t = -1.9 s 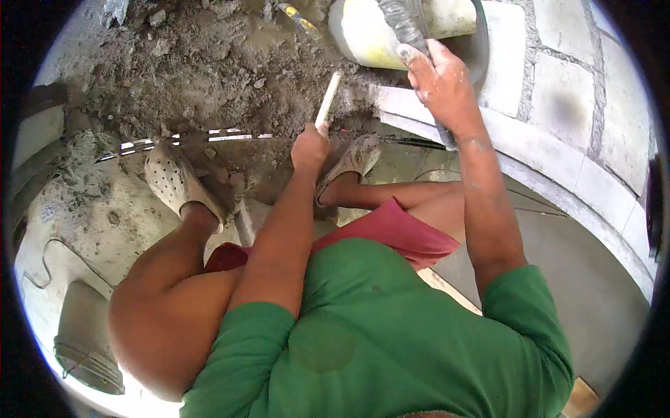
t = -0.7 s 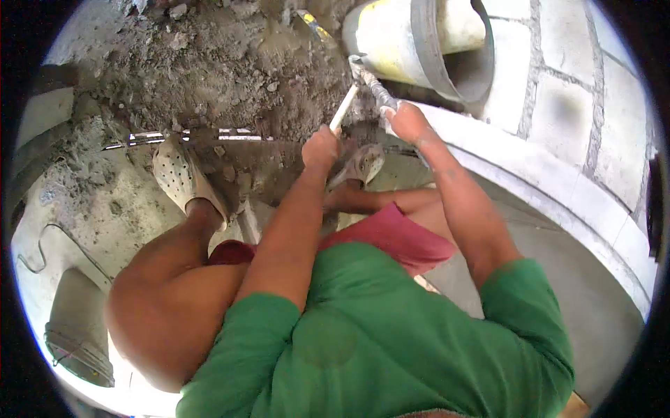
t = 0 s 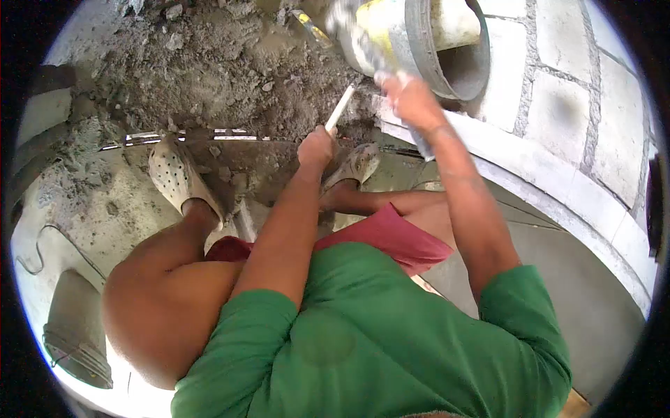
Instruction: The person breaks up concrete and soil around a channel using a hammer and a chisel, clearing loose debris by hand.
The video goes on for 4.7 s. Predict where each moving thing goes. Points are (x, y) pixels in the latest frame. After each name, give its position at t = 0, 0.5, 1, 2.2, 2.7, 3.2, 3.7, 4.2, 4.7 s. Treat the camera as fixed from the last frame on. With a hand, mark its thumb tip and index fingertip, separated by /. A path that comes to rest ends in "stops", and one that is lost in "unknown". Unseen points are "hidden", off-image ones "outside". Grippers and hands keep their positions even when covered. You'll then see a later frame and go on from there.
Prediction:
claw hammer with dark wrapped handle: (381, 68) (392, 51) (400, 34) (391, 43) (409, 3) (388, 116) (385, 110) (383, 101) (399, 57)
right hand: (384, 81)/(393, 85) (385, 60)/(394, 66) (390, 54)/(401, 56) (377, 67)/(391, 64) (387, 20)/(401, 23) (388, 120)/(401, 120) (383, 111)/(397, 112) (382, 104)/(395, 100) (387, 83)/(395, 83)

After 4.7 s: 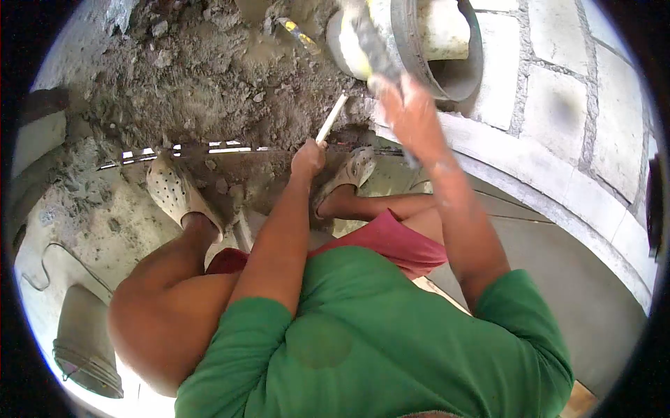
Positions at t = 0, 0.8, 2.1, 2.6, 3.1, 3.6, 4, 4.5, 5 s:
claw hammer with dark wrapped handle: (384, 65) (349, 135) (366, 146) (378, 149) (382, 135) (408, 109) (382, 152) (356, 175) (362, 164)
chisel with white pipe handle: (330, 121) (326, 122) (317, 130) (317, 129) (319, 131) (320, 130) (345, 130) (333, 132) (325, 132)
left hand: (324, 143)/(313, 147) (316, 149)/(302, 151) (313, 142)/(300, 143) (309, 151)/(297, 151) (313, 143)/(308, 153) (313, 143)/(310, 152) (347, 150)/(343, 153) (329, 150)/(327, 154) (318, 160)/(309, 165)
right hand: (373, 94)/(382, 92) (348, 134)/(340, 149) (365, 154)/(372, 165) (376, 151)/(386, 160) (380, 144)/(392, 153) (395, 127)/(400, 134) (379, 160)/(380, 175) (357, 170)/(350, 185) (354, 171)/(358, 181)

